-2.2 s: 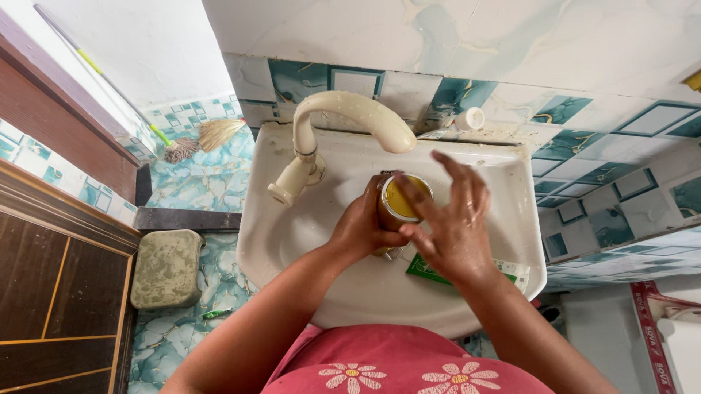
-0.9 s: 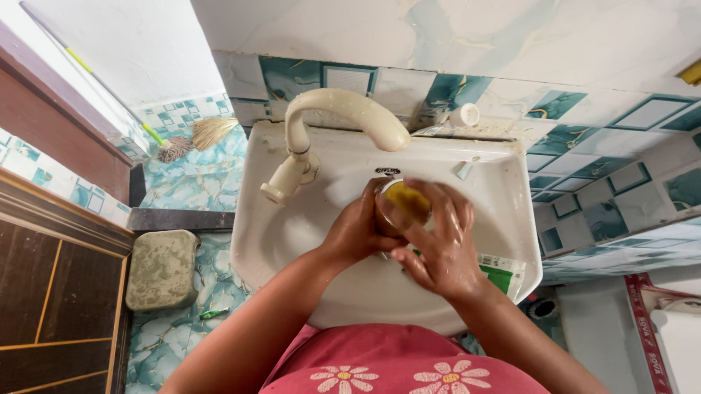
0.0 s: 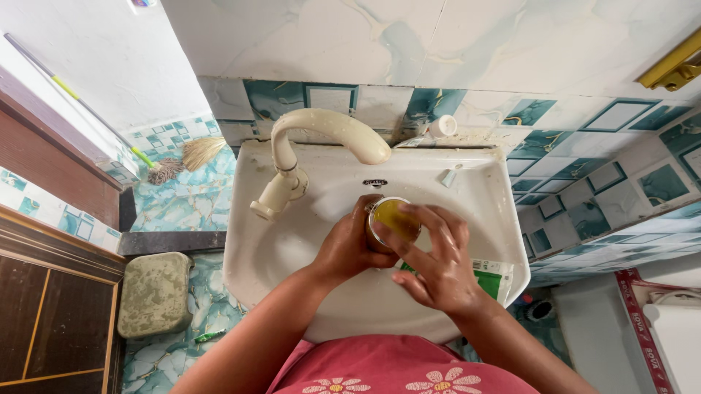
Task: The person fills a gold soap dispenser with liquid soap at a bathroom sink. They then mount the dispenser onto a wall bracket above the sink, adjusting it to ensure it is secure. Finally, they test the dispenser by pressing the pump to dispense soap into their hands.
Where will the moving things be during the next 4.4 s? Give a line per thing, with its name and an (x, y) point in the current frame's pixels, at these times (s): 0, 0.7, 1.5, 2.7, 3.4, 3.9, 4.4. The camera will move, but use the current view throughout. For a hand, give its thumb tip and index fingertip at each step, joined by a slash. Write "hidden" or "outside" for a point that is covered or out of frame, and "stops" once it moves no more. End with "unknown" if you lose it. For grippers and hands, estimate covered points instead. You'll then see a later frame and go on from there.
right hand: (393, 274)/(382, 226) (404, 259)/(394, 213) (426, 263)/(409, 223) (428, 258)/(409, 217) (422, 266)/(407, 219) (391, 277)/(387, 217) (394, 298)/(388, 238)

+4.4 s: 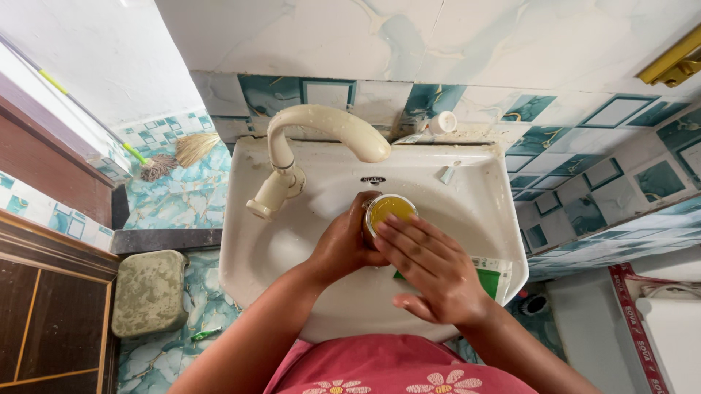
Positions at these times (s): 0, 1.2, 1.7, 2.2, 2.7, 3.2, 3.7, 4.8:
gold soap dispenser: (387, 224) (392, 234) (393, 235) (396, 233) (382, 221) (384, 234) (379, 239) (385, 229)
cream plastic tap handle: (262, 207) (262, 207) (262, 207) (262, 207) (262, 207) (262, 212) (255, 214) (265, 221)
left hand: (394, 256)/(379, 197) (399, 264)/(386, 203) (397, 266)/(386, 203) (399, 265)/(387, 201) (395, 248)/(376, 188) (282, 202)/(269, 188) (255, 182)/(262, 202) (389, 223)/(370, 182)
right hand: (390, 296)/(383, 236) (430, 249)/(413, 205) (399, 260)/(384, 212) (402, 267)/(390, 216) (381, 228)/(392, 186) (379, 230)/(393, 180) (375, 237)/(385, 184) (394, 218)/(381, 179)

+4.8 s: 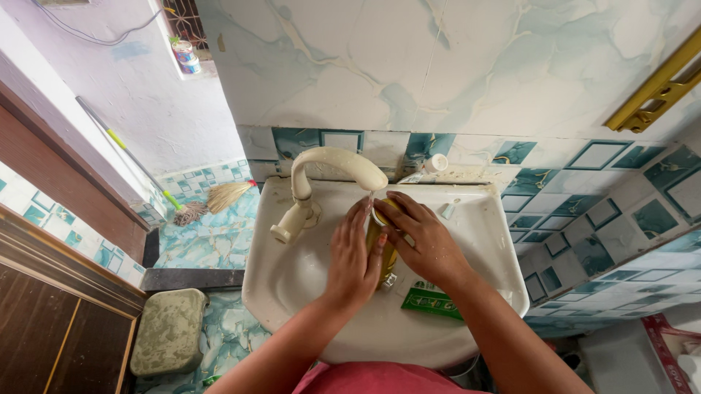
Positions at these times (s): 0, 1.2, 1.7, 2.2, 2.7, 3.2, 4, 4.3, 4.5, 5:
left hand: (384, 235)/(369, 202) (395, 244)/(400, 232) (344, 208)/(384, 216) (356, 209)/(395, 218) (349, 206)/(394, 223) (356, 210)/(393, 223) (359, 208)/(394, 223) (361, 209)/(395, 227) (361, 213)/(395, 225) (360, 211)/(393, 222)
right hand: (388, 232)/(378, 200) (408, 226)/(414, 195) (380, 264)/(376, 226) (380, 266)/(373, 232) (394, 257)/(388, 219) (397, 255)/(386, 227) (389, 260)/(391, 233) (388, 252)/(415, 204) (390, 252)/(403, 212) (389, 251)/(402, 211)

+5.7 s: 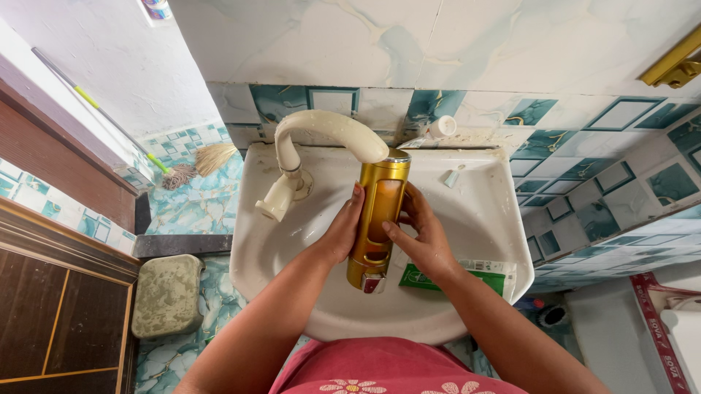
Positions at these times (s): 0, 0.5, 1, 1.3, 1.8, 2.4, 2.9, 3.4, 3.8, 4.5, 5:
gold soap dispenser: (378, 222) (363, 219) (359, 229) (360, 232) (381, 213) (431, 195) (459, 188) (457, 196) (439, 203) (435, 207) (444, 205)
left hand: (353, 184)/(389, 193) (322, 171)/(383, 185) (329, 170)/(390, 204) (333, 171)/(392, 212) (361, 191)/(375, 183) (403, 221)/(404, 180) (410, 227)/(406, 208) (375, 195)/(396, 211) (385, 198)/(395, 207) (398, 225)/(395, 211) (392, 201)/(413, 227)
right hand: (386, 223)/(400, 181) (384, 236)/(381, 190) (400, 275)/(370, 227) (411, 235)/(394, 190) (369, 249)/(396, 199) (409, 222)/(442, 188) (422, 208)/(469, 183) (417, 215)/(459, 186) (407, 224)/(443, 190) (413, 225)/(442, 188) (415, 221)/(433, 184)

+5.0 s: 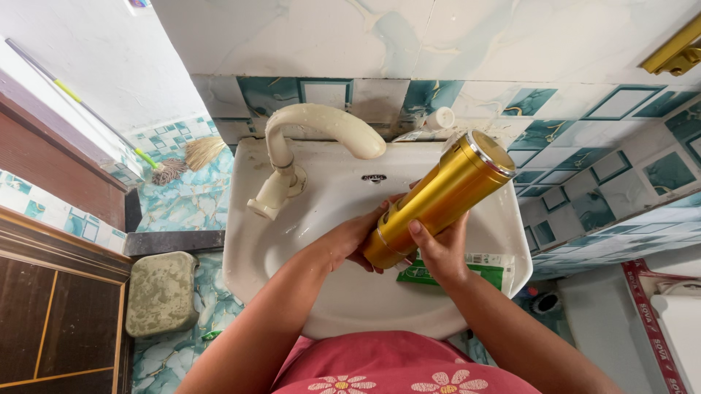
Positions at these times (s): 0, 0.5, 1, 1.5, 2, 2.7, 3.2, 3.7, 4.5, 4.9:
gold soap dispenser: (438, 202) (458, 200) (453, 208) (478, 231) (499, 245) (480, 243) (481, 249) outside outside outside
cream plastic tap handle: (263, 207) (263, 207) (248, 208) (248, 211) (248, 211) (255, 213) (260, 203) (260, 203) hidden hidden
left hand: (384, 198)/(407, 224) (351, 192)/(360, 203) (265, 202)/(247, 185) (346, 195)/(352, 187) (356, 204)/(363, 196) (279, 217)/(237, 199) (272, 229)/(247, 202) (523, 273)/(505, 228) (658, 180)/(686, 204) (633, 177)/(663, 203)
right hand: (408, 220)/(427, 181) (433, 216)/(448, 174) (429, 214)/(477, 186) (449, 233)/(499, 212) (466, 248)/(514, 223) (450, 244)/(491, 221) (453, 250)/(498, 224) outside outside outside

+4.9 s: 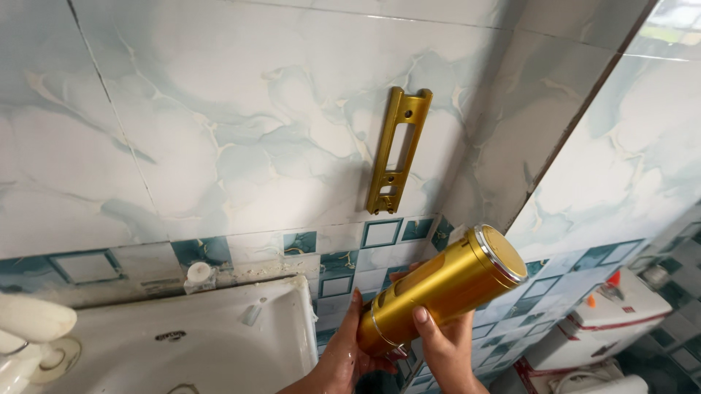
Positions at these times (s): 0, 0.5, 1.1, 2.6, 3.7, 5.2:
gold soap dispenser: (440, 291) (413, 271) (443, 236) (443, 201) (405, 174) (398, 166)
left hand: (353, 296)/(392, 312) (336, 274)/(381, 302) (362, 239)/(402, 268) (378, 224)/(402, 232) (369, 214)/(407, 222) (360, 218)/(401, 216)
right hand: (418, 306)/(430, 267) (396, 279)/(432, 244) (440, 238)/(524, 206) (433, 199)/(490, 178) (380, 163)/(436, 102) (374, 150)/(427, 94)

